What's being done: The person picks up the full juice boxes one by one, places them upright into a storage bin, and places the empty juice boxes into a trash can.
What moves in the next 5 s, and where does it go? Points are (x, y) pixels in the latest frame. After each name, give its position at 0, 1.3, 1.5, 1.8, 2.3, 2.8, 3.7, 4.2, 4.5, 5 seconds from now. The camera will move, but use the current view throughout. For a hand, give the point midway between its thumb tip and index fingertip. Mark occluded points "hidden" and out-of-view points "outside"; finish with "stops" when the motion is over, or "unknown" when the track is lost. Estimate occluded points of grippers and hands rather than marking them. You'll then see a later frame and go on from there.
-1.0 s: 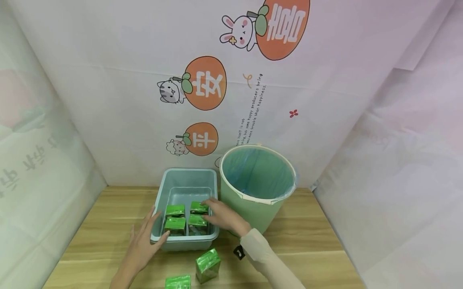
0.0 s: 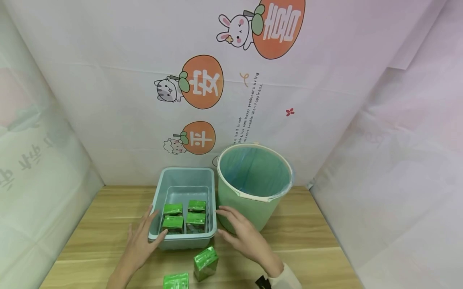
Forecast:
green juice box: (176, 283) (176, 283) (176, 283) (176, 283) (176, 283) (176, 283) (174, 280) (179, 265) (186, 229) (207, 182)
left hand: (167, 220) (168, 219) (167, 219) (167, 220) (158, 233) (174, 270) (184, 284) (190, 258) (194, 222) (215, 172)
right hand: (222, 221) (277, 175) stops

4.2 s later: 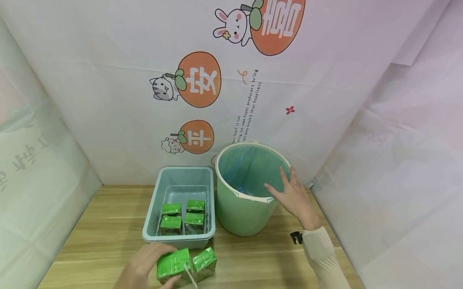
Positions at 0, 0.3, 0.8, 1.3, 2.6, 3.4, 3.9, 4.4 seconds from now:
green juice box: (176, 269) (182, 232) (204, 184) (237, 164) hidden hidden hidden hidden
left hand: (186, 262) (190, 225) (212, 173) (245, 150) (235, 186) (219, 236) (218, 257) (216, 261)

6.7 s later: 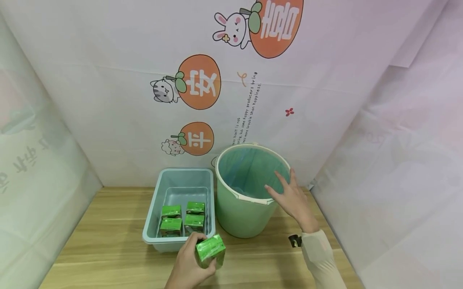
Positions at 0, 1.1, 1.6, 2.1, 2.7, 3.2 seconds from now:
green juice box: (211, 252) (231, 194) (241, 179) (247, 169) hidden hidden
left hand: (217, 251) (235, 190) (244, 172) (251, 162) (248, 160) (242, 164)

